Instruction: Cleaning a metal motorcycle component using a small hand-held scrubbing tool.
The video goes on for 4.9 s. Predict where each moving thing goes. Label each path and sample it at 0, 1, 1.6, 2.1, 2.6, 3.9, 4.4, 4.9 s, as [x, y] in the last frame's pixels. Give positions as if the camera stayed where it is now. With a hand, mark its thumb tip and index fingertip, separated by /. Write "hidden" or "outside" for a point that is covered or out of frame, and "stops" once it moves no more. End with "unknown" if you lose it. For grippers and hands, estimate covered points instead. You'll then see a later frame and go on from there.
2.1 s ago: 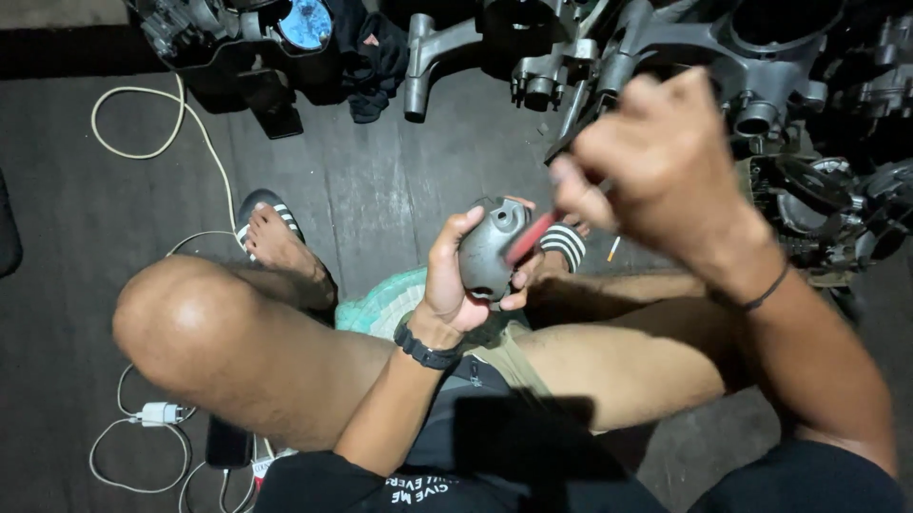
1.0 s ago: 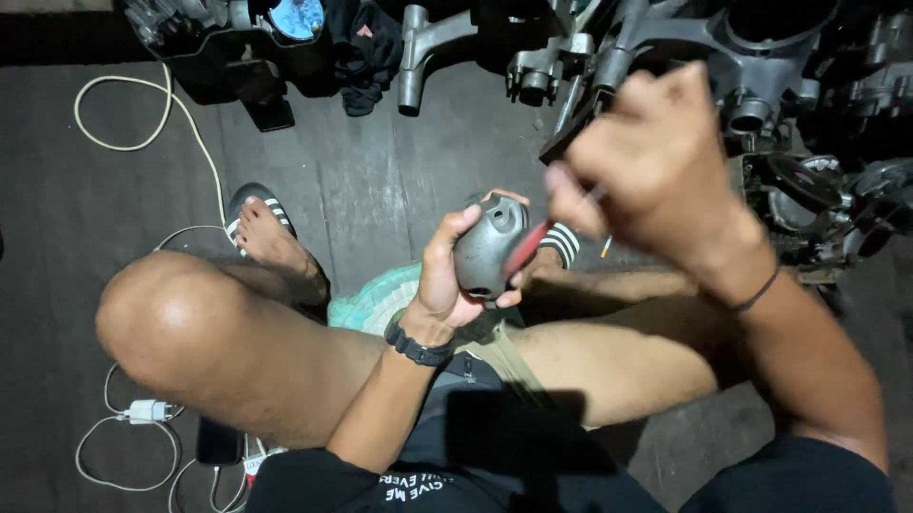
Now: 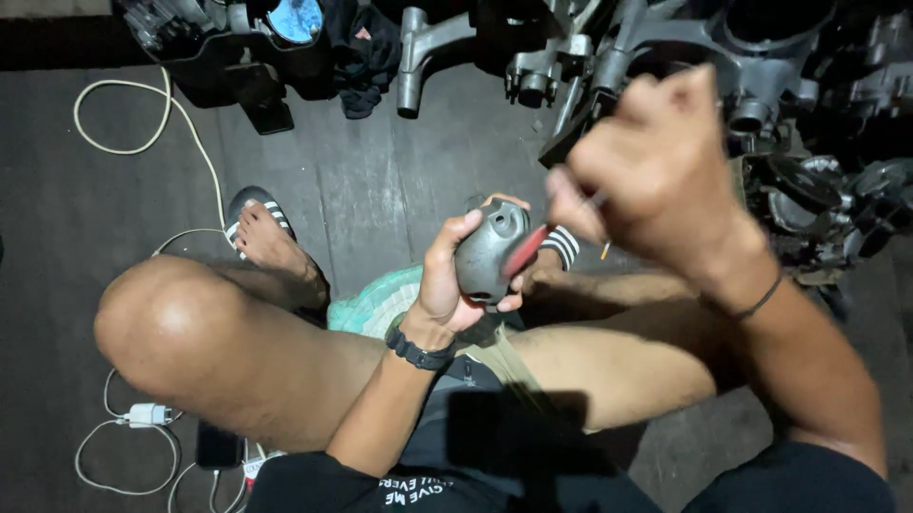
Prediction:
small red scrubbing brush: [529, 248] [524, 251] [541, 226] [504, 284] [540, 231] [523, 256] [510, 270] [507, 278]
right hand: [558, 159]/[606, 184] [543, 169]/[591, 185] [566, 134]/[623, 160] [503, 215]/[573, 217] [568, 143]/[624, 166] [548, 168]/[592, 190] [523, 179]/[578, 199] [514, 201]/[575, 208]

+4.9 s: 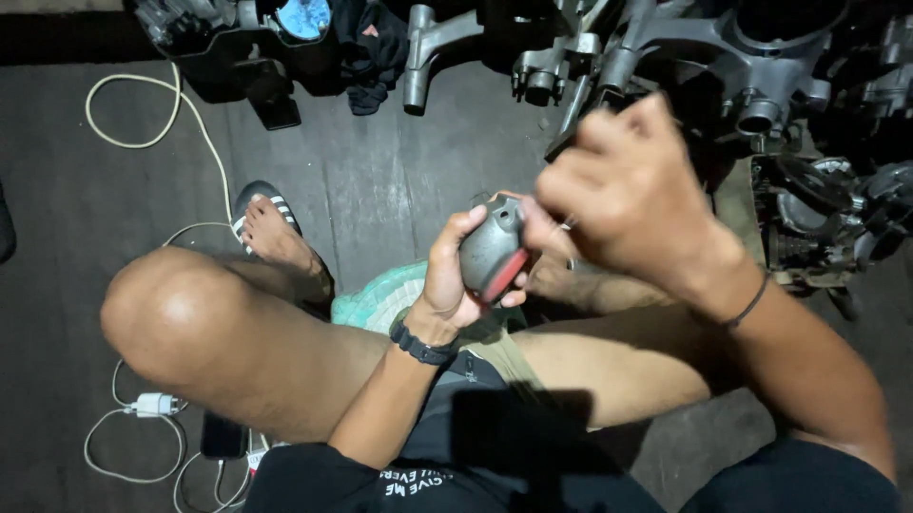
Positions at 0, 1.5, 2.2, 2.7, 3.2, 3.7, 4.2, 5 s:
small red scrubbing brush: [506, 274] [528, 231] [520, 251] [522, 253] [510, 274] [527, 238] [499, 289] [517, 255]
right hand: [515, 196]/[576, 204] [546, 144]/[598, 163] [540, 161]/[591, 181] [540, 157]/[593, 185] [511, 195]/[579, 204] [549, 149]/[601, 166] [503, 203]/[556, 218] [536, 162]/[588, 188]

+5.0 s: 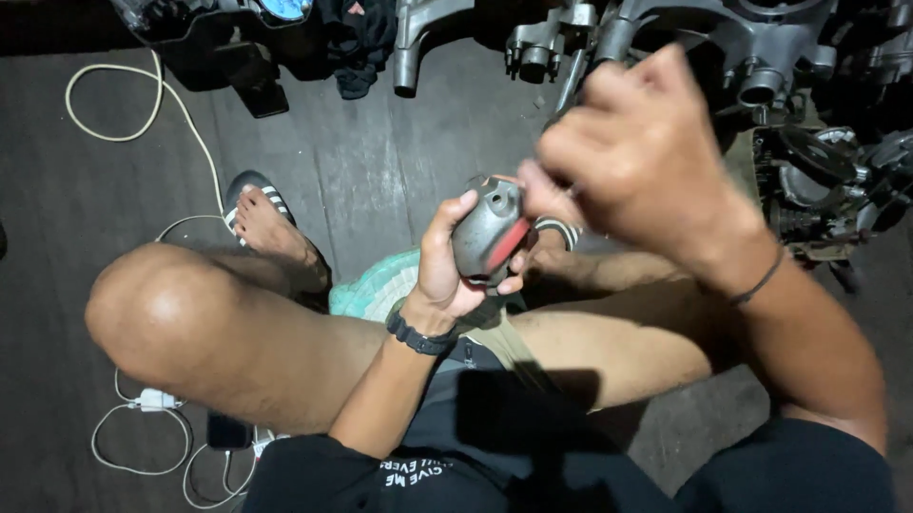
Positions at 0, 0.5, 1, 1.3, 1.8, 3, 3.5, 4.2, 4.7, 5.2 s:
rounded gray metal motorcycle part: [485, 234] [485, 233] [486, 232] [486, 233] [486, 231] [486, 233] [482, 230] [489, 234] [496, 234] [507, 235]
small red scrubbing brush: [511, 242] [503, 262] [514, 243] [509, 252] [507, 253] [535, 209] [497, 274] [512, 248] [511, 247] [524, 230]
left hand: [474, 195]/[515, 191] [474, 193]/[512, 191] [475, 194]/[517, 191] [475, 193]/[513, 191] [474, 187]/[515, 197] [476, 192]/[523, 193] [476, 187]/[513, 183] [481, 194]/[515, 197] [487, 195]/[517, 195] [494, 195]/[524, 192]
right hand: [528, 143]/[583, 169] [517, 167]/[578, 186] [542, 142]/[587, 168] [514, 156]/[581, 178] [512, 155]/[578, 174] [560, 111]/[620, 133] [497, 195]/[549, 197] [521, 154]/[584, 177] [527, 149]/[581, 168] [539, 136]/[595, 161]

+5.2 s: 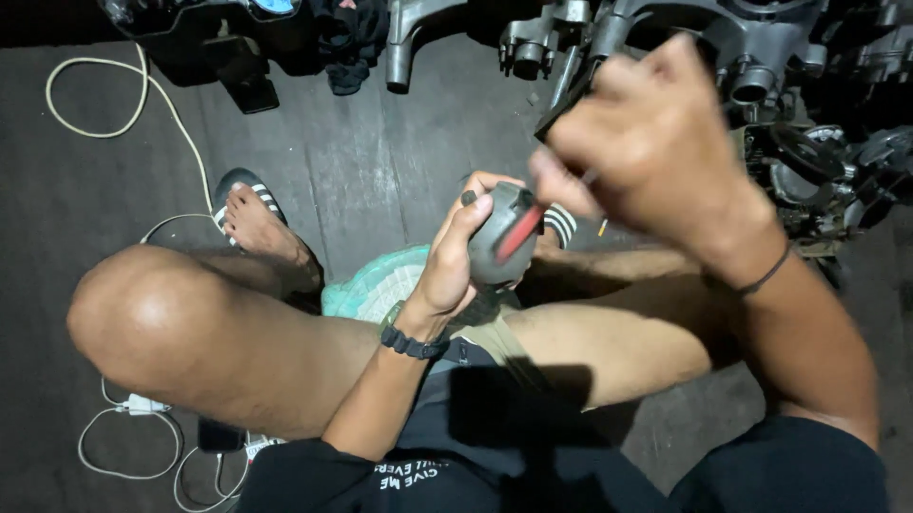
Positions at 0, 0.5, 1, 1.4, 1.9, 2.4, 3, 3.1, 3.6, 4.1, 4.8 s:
rounded gray metal motorcycle part: [502, 237] [511, 243] [516, 238] [518, 239] [516, 242] [514, 237] [512, 238] [513, 237] [517, 232] [518, 227] [506, 225]
small red scrubbing brush: [521, 232] [510, 256] [544, 194] [525, 226] [538, 192] [516, 249] [514, 252] [540, 200] [518, 240] [530, 218] [508, 254]
left hand: [489, 197]/[519, 193] [489, 202]/[522, 200] [467, 207]/[532, 188] [464, 222]/[526, 192] [471, 234]/[526, 194] [469, 234]/[518, 192] [472, 233]/[515, 193] [479, 233]/[521, 187] [557, 262]/[523, 185] [557, 252]/[524, 184] [548, 247]/[516, 186]
right hand: [536, 136]/[593, 162] [519, 164]/[568, 181] [568, 99]/[619, 123] [541, 137]/[590, 152] [559, 99]/[607, 124] [516, 160]/[578, 173] [527, 159]/[574, 179] [565, 104]/[609, 128] [527, 151]/[582, 161] [559, 125]/[602, 145] [556, 144]/[573, 180]

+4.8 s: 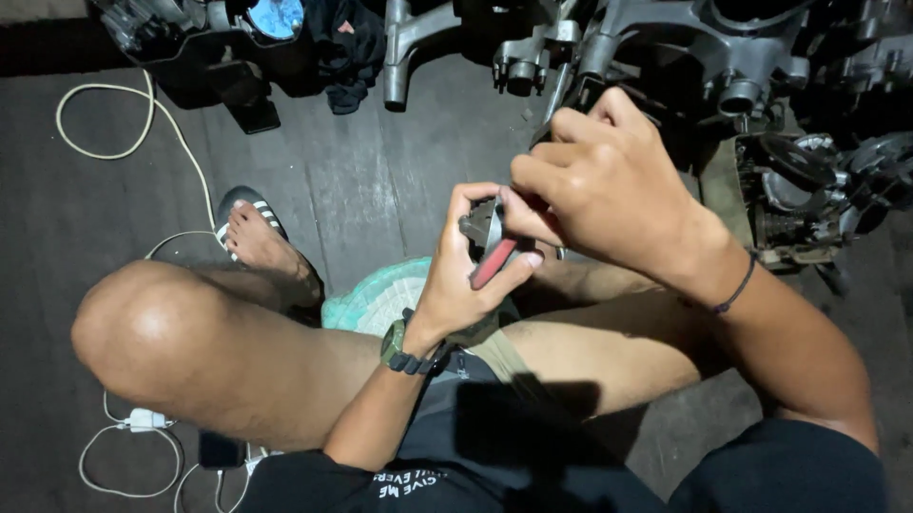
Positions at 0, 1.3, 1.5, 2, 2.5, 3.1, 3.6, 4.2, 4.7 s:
rounded gray metal motorcycle part: [492, 235] [476, 232] [475, 227] [477, 228] [483, 229] stops
small red scrubbing brush: [495, 262] [516, 177] [511, 214] [513, 213] [496, 229] [497, 229] [532, 218] [531, 219] [525, 224]
left hand: [533, 255]/[501, 197] [518, 239]/[462, 183] [519, 239]/[466, 181] [523, 241]/[468, 185] [530, 244]/[473, 189] stops
right hand: [537, 157]/[554, 191] [571, 181]/[596, 182] [557, 207]/[584, 212] [563, 205]/[583, 206] [542, 223]/[576, 226] [544, 227]/[580, 231] [576, 215]/[597, 226] [572, 216]/[587, 229] [568, 223]/[592, 234]

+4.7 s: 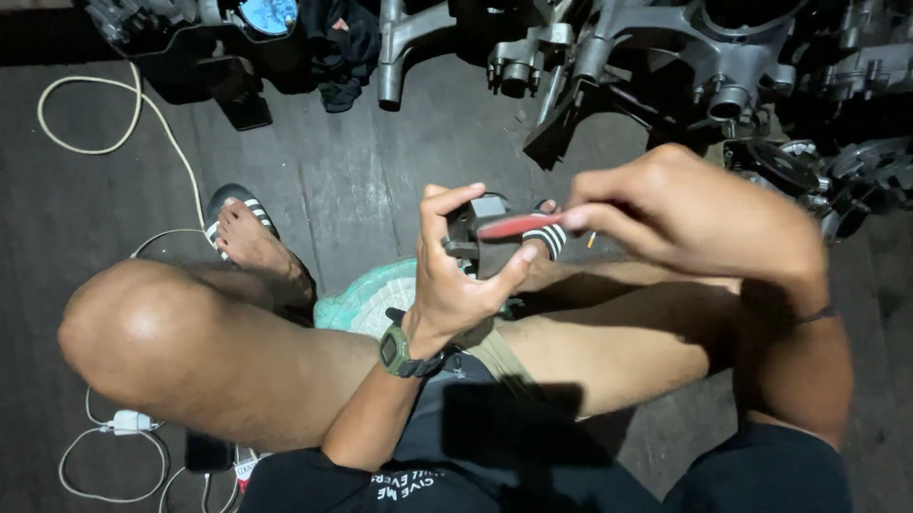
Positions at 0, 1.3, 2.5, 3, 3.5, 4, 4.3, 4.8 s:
small red scrubbing brush: [524, 225] [526, 231] [523, 227] [513, 268] [516, 248] [513, 227] [513, 247] [521, 222]
right hand: [567, 224]/[591, 236] [570, 225]/[582, 243] [564, 227]/[581, 231] [553, 260]/[559, 266] [558, 246]/[576, 251] [554, 226]/[553, 227] [558, 242]/[557, 249] [565, 224]/[562, 222]

